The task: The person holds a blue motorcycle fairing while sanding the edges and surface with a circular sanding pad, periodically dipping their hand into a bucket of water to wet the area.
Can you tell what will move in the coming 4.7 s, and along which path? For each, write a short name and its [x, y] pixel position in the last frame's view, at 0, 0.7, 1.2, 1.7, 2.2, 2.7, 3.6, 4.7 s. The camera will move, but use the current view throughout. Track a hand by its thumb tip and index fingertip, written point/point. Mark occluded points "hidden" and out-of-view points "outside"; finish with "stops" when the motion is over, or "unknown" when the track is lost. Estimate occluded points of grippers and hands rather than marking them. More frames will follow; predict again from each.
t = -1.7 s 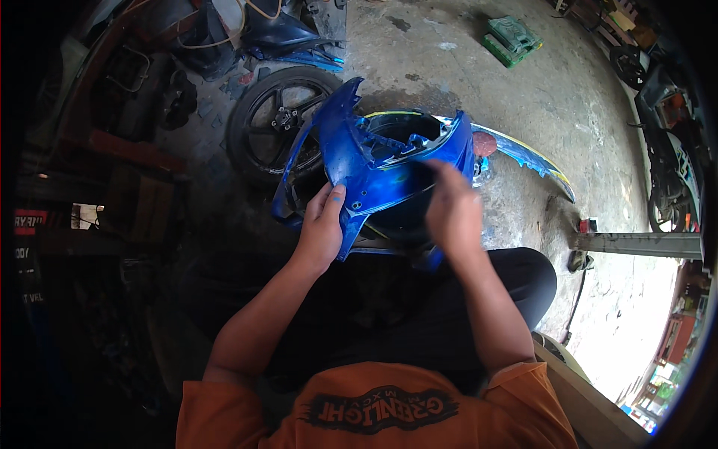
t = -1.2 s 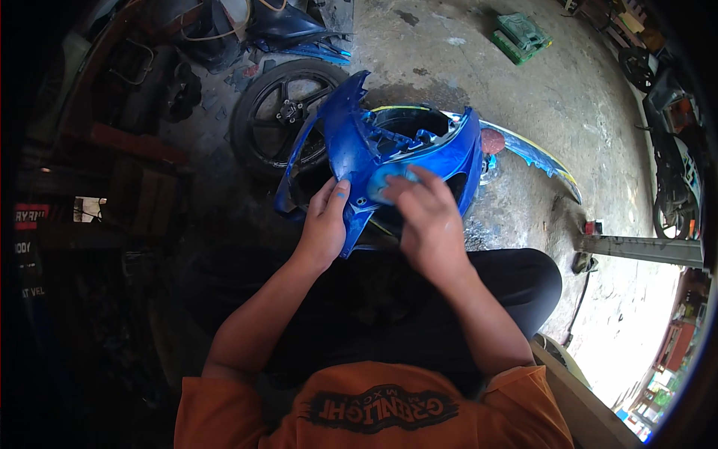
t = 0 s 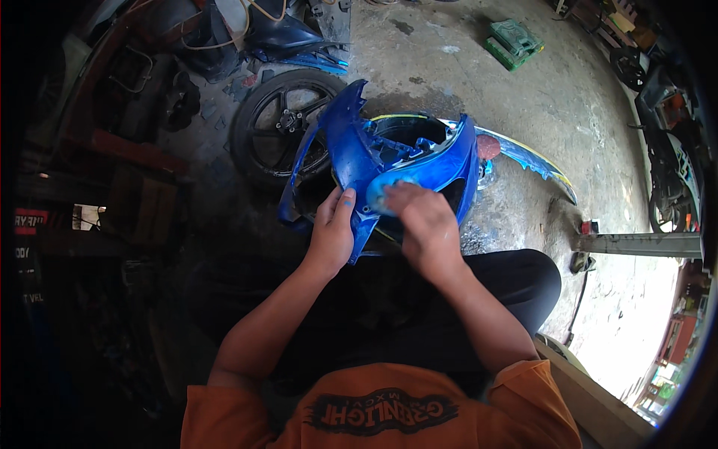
round blue sanding pad: [390, 191] [385, 196] [457, 153] [450, 155] [390, 189] [437, 157] [428, 167] [424, 162]
left hand: [351, 186]/[363, 181] [345, 187]/[358, 183] [344, 186]/[344, 170] [344, 187]/[333, 155] [347, 191]/[341, 159] [349, 186]/[343, 156] [358, 200]/[348, 166] [361, 192]/[363, 186]
right hand: [421, 208]/[398, 191] [413, 211]/[395, 192] [454, 176]/[446, 159] [453, 178]/[450, 163] [427, 196]/[411, 180] [441, 183]/[437, 168] [442, 191]/[427, 169] [433, 200]/[405, 175]

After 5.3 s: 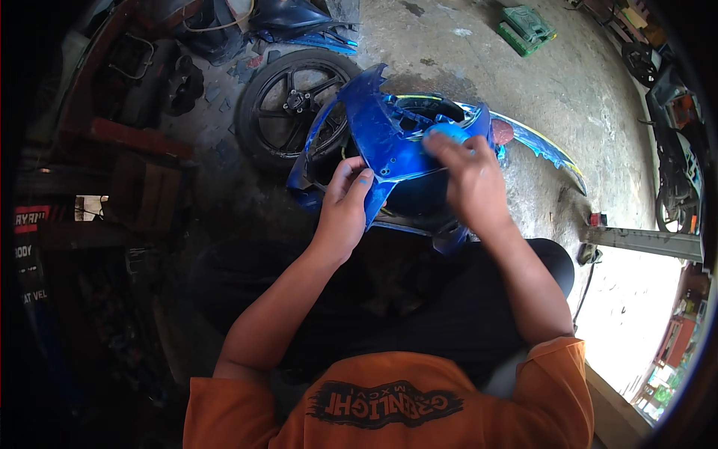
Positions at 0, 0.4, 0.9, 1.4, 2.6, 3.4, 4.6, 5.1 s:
round blue sanding pad: [445, 139] [426, 148] [431, 146] [413, 160] [405, 162] [437, 133] [443, 135] [435, 155]
right hand: [441, 176]/[420, 154] [433, 180]/[414, 157] [433, 180]/[412, 162] [423, 188]/[405, 168] [423, 195]/[400, 172] [441, 166]/[420, 142] [446, 168]/[425, 146] [449, 179]/[433, 156]

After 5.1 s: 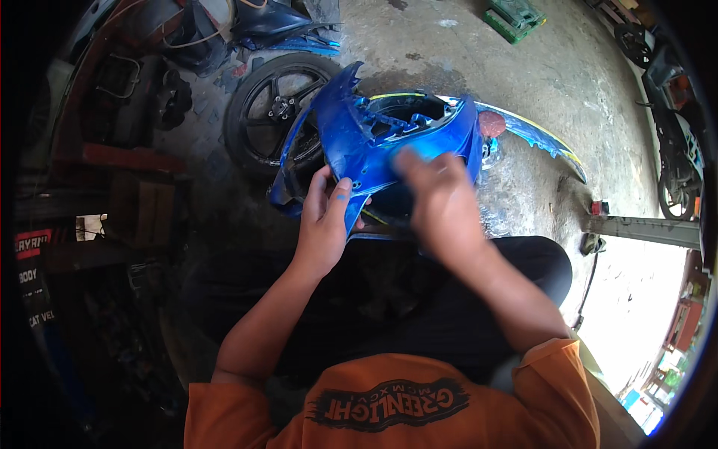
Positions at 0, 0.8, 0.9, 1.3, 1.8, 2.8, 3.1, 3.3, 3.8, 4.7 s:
round blue sanding pad: [415, 157] [423, 150] [459, 128] [470, 122] [417, 158] [461, 137] [468, 126] [402, 159] [467, 125] [400, 172]
left hand: [341, 182]/[345, 165] [351, 190]/[348, 175] [352, 191]/[348, 174] [354, 190]/[350, 172] [350, 191]/[348, 174] [345, 182]/[345, 165] [347, 181]/[347, 167] [348, 185]/[342, 168] [336, 182]/[348, 170] [341, 181]/[352, 171]
right hand: [432, 181]/[412, 159] [437, 171]/[422, 147] [458, 156]/[448, 133] [468, 146]/[456, 122] [433, 178]/[414, 150] [459, 158]/[451, 139] [460, 146]/[456, 132] [417, 174]/[414, 158] [454, 147]/[444, 129] [411, 193]/[402, 173]

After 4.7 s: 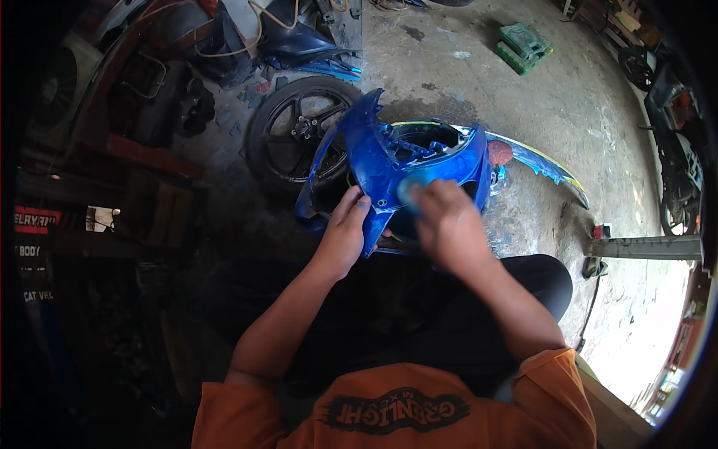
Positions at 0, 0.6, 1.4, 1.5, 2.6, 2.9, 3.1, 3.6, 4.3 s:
round blue sanding pad: [418, 192] [443, 162] [395, 210] [394, 210] [425, 183] [390, 213] [450, 161] [383, 215] [389, 210]
right hand: [427, 211]/[420, 192] [454, 187]/[436, 162] [428, 216]/[402, 193] [415, 227]/[386, 204] [429, 202]/[421, 173] [410, 233]/[392, 204] [456, 195]/[447, 169] [406, 234]/[382, 210] [415, 223]/[392, 199]

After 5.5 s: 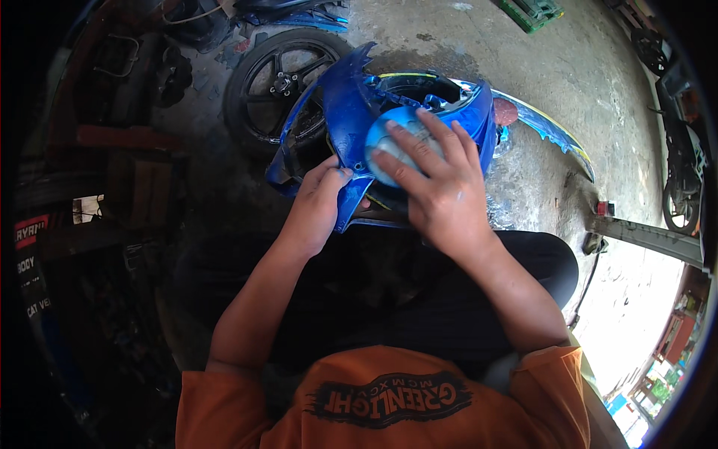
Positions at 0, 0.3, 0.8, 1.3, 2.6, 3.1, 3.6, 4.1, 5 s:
blue motorcycle fairing: [381, 136] [381, 135] [381, 135] [378, 134] [382, 132] [376, 130] [395, 127] [503, 90] [537, 64]
round blue sanding pad: [402, 146] [401, 146] [412, 129] [384, 166] [462, 100] [476, 122] [479, 112] [563, 89] [588, 101]
left hand: [346, 170]/[366, 161] [345, 166]/[366, 161] [342, 168]/[363, 160] [342, 165]/[365, 156] [346, 165]/[353, 157] [333, 180]/[344, 169] [326, 226]/[350, 183] [448, 164]/[455, 152] [416, 161]/[412, 149]
right hand: [407, 184]/[379, 158] [414, 178]/[386, 154] [441, 161]/[406, 133] [406, 190]/[376, 172] [472, 122]/[461, 105] [490, 116]/[480, 102] [510, 113]/[488, 94] [581, 95]/[579, 82] [601, 107]/[594, 97]

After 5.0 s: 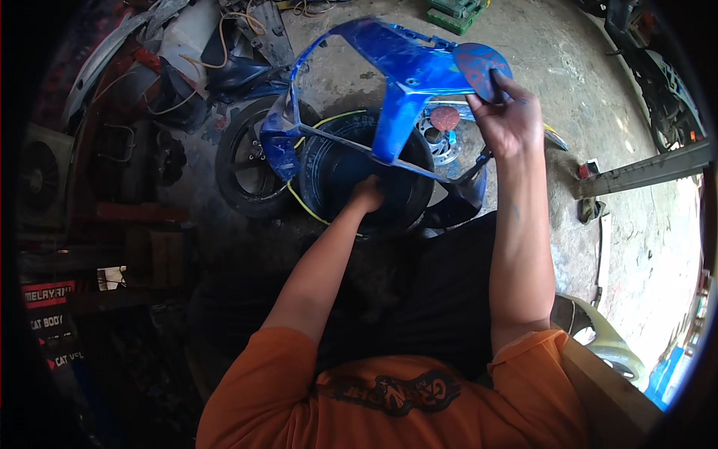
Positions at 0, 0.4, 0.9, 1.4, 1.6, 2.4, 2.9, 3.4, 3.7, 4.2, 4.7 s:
blue motorcycle fairing: [424, 65] [519, 56] [463, 62] [449, 77] [439, 68] [423, 79] [422, 81] [418, 75] [423, 86] [413, 82] [408, 83]
round blue sanding pad: [484, 72] [560, 62] [523, 68] [505, 72] [494, 66] [475, 70] [471, 73] [461, 68] [459, 68] [454, 72] [450, 71]
left hand: [382, 188]/[377, 179] [394, 184]/[389, 177] [380, 188]/[376, 187] [369, 189]/[367, 198] [363, 208]/[358, 199] [372, 203]/[366, 203] [371, 168]/[377, 166] [392, 33]/[406, 46] [425, 52]/[427, 65] [391, 146]/[390, 99] [330, 130]/[339, 125]
right hand: [498, 71]/[489, 65] [577, 71]/[563, 57] [535, 74]/[528, 67] [514, 76]/[512, 67] [503, 70]/[506, 60] [486, 73]/[490, 65] [483, 72]/[487, 70] [468, 67]/[473, 63] [465, 65]/[467, 61] [464, 69]/[466, 65] [458, 69]/[465, 65]

